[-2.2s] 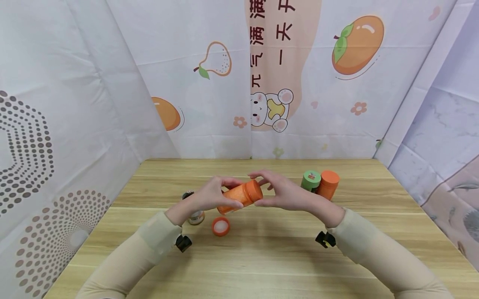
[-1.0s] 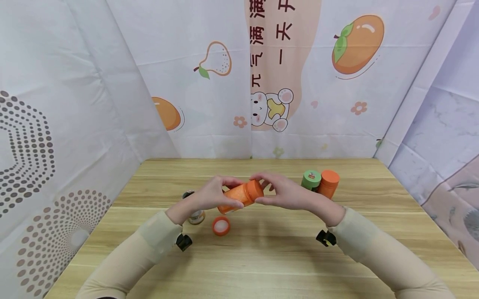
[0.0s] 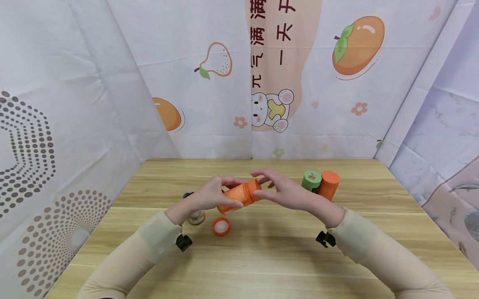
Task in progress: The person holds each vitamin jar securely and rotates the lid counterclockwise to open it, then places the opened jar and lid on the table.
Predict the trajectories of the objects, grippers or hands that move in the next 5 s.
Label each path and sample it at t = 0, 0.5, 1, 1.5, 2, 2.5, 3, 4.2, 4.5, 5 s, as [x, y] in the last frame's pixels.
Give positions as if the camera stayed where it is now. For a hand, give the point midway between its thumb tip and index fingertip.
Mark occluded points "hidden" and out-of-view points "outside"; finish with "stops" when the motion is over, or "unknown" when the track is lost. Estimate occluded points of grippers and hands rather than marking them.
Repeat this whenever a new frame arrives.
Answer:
orange jar lid: [255, 189] [254, 190] [256, 190] [259, 187] [262, 184] [261, 184] [261, 181] [257, 187] [255, 192] [252, 201]
left hand: [243, 196] [243, 198] [242, 196] [240, 196] [239, 194] [237, 192] [236, 187] stops
right hand: [250, 187] [250, 192] [253, 192] [256, 189] [258, 187] [258, 187] [258, 183] [254, 189] [253, 193] [250, 201]

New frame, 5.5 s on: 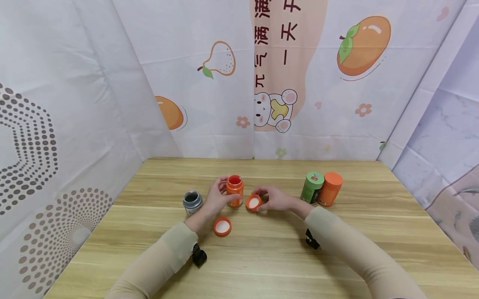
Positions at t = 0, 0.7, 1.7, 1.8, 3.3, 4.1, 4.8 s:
left hand: [233, 187] [233, 188] [231, 179] [231, 178] [251, 182] [272, 189] [290, 194]
right hand: [252, 204] [252, 207] [262, 196] [264, 194] [313, 184] [339, 177] [332, 190]

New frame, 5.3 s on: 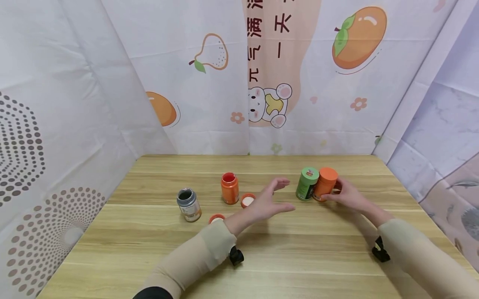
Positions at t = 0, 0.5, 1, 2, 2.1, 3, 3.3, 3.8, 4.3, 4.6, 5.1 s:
orange vitamin jar with lid: [325, 184] [328, 184] [326, 183] [311, 191] [311, 191] [308, 192] stops
left hand: [292, 195] [298, 197] [301, 189] [305, 184] [306, 185] [302, 185] [301, 182] [298, 181] stops
right hand: [323, 190] [327, 187] [325, 189] [312, 198] [312, 198] [308, 199] stops

